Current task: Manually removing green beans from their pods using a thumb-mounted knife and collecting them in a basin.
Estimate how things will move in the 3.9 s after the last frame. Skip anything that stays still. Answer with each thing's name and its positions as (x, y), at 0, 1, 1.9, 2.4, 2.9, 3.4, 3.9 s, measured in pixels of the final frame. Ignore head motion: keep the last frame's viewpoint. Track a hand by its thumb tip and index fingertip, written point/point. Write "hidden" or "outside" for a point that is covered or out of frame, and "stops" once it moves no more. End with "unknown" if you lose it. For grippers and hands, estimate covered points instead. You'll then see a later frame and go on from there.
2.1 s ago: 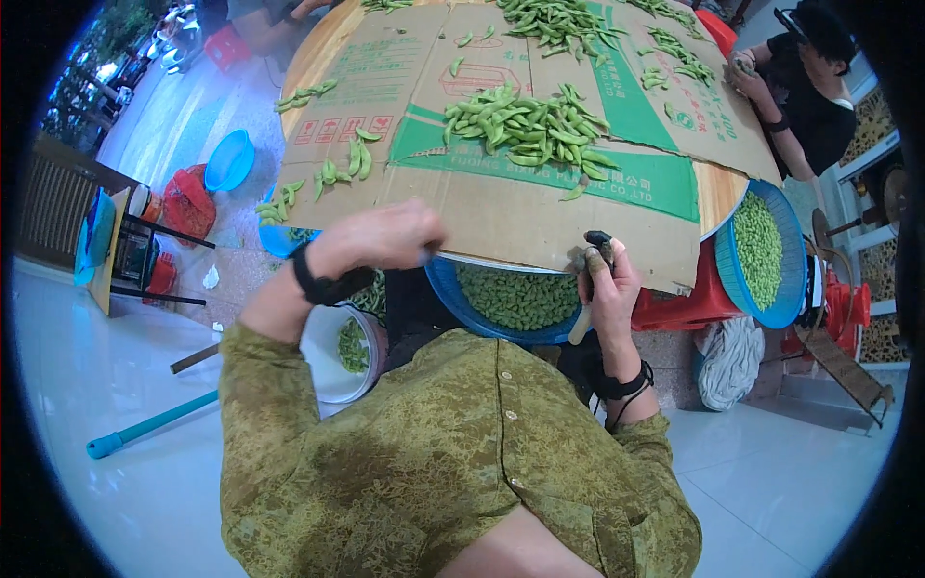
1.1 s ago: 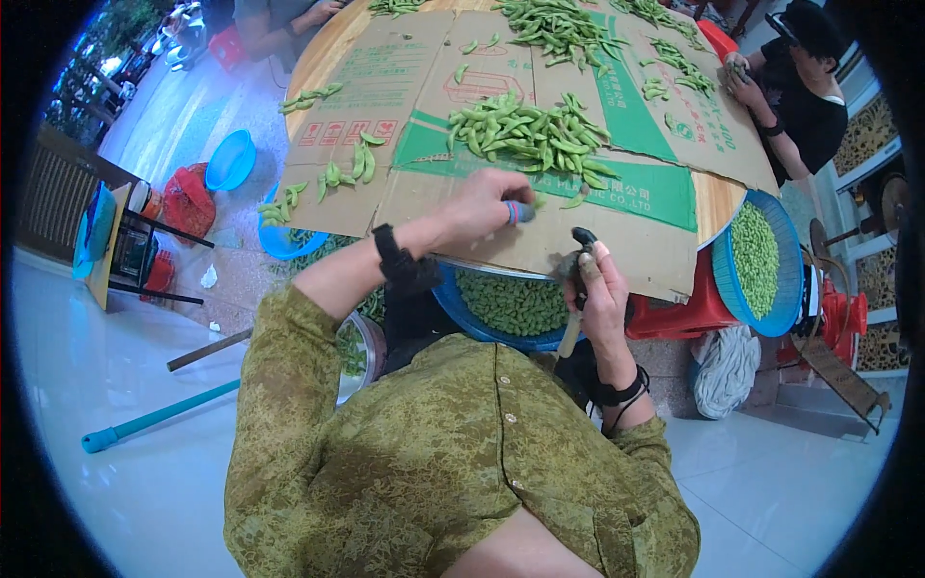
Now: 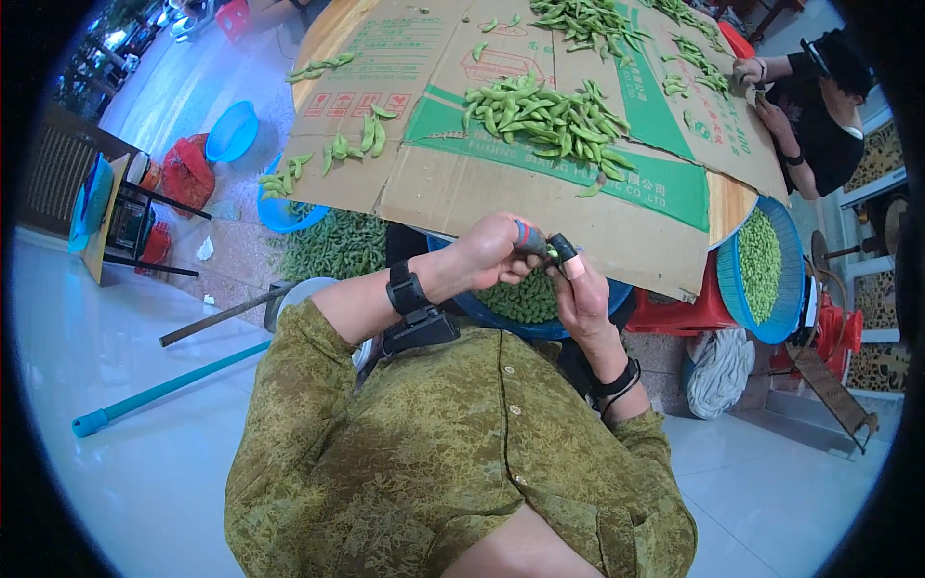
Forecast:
small knife with pale handle: hidden hidden (581, 311) (589, 304) (577, 314) (560, 326) (569, 329)
small curved green bean pod: (590, 191) (590, 191) (550, 198) hidden hidden hidden hidden
green bean pod: hidden hidden hidden hidden (470, 124) (565, 234) (576, 241)
left hand: (544, 244)/(548, 250) (430, 281)/(421, 276) (545, 207)/(545, 196) (445, 146)/(440, 138) (463, 137)/(465, 132) (545, 238)/(549, 242) (550, 241)/(559, 236)
right hand: (555, 268)/(557, 242) (560, 292)/(561, 273) (602, 250)/(590, 237) (602, 242)/(592, 229) (588, 248)/(577, 227) (575, 255)/(558, 222) (583, 257)/(563, 237)

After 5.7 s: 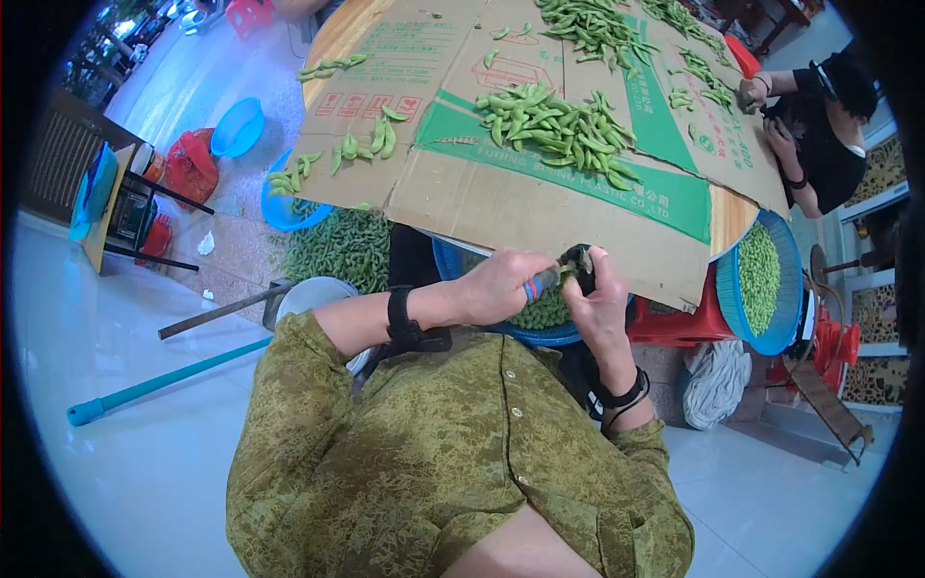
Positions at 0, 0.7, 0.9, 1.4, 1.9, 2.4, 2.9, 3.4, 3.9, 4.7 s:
green bean pod: (564, 269) (539, 272) (540, 272) (542, 281) hidden hidden hidden hidden hidden hidden
green bean pod: hidden hidden hidden hidden hidden hidden (562, 251) (562, 257) (573, 268) hidden
left hand: (544, 276)/(555, 267) (522, 287)/(543, 260) (515, 293)/(545, 257) (511, 298)/(544, 251) (438, 180)/(444, 164) (482, 128)/(478, 125) (546, 255)/(553, 254) (547, 250)/(554, 250) (550, 256)/(558, 260) (437, 174)/(443, 168)
right hand: (569, 273)/(580, 254) (547, 286)/(562, 271) (547, 288)/(564, 268) (545, 296)/(557, 272) (550, 299)/(563, 286) (561, 294)/(567, 286) (568, 269)/(559, 238) (561, 278)/(561, 243) (566, 270)/(568, 250) (586, 281)/(587, 253)

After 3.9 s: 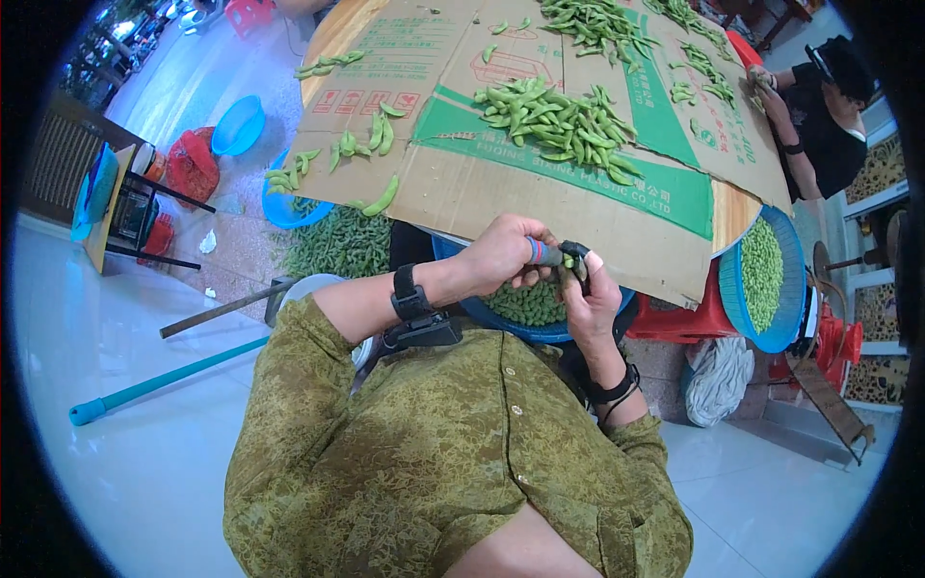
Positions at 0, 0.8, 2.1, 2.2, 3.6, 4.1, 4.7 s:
small knife with pale handle: hidden hidden (564, 323) (566, 322) (569, 336) (586, 327) hidden
green bean pod: hidden hidden (573, 236) (576, 236) (576, 240) (573, 251) (563, 260)
left hand: (551, 253)/(558, 257) (436, 171)/(442, 164) (553, 240)/(565, 237) (552, 241)/(563, 238) (563, 239)/(565, 233) (557, 258)/(564, 252) (550, 261)/(561, 242)
right hand: (566, 267)/(568, 247) (587, 278)/(588, 250) (581, 256)/(569, 227) (581, 258)/(570, 228) (585, 254)/(571, 232) (576, 259)/(589, 244) (571, 270)/(586, 258)

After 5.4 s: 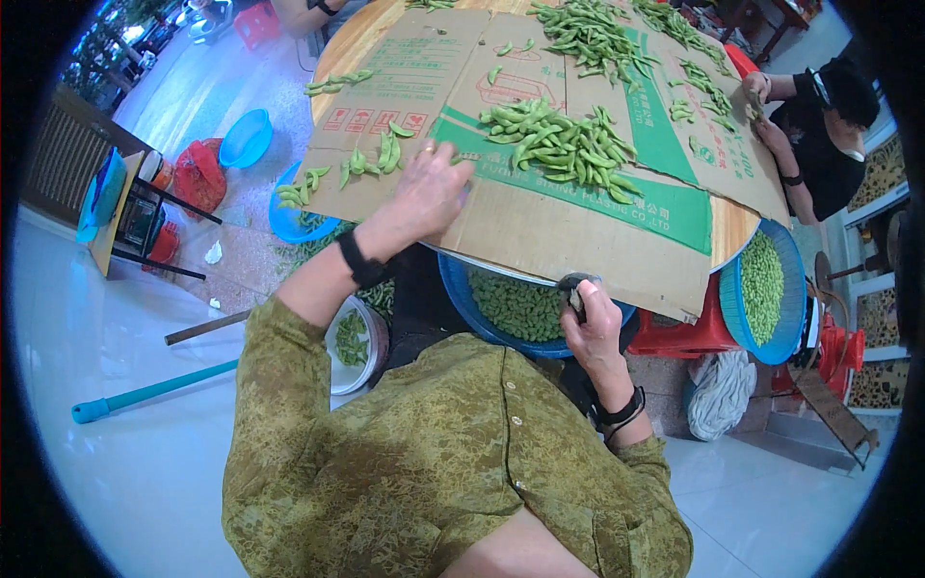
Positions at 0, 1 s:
left hand: (463, 185)/(468, 170) (551, 268)/(563, 261)
right hand: (571, 307)/(575, 287) (580, 282)/(571, 248)

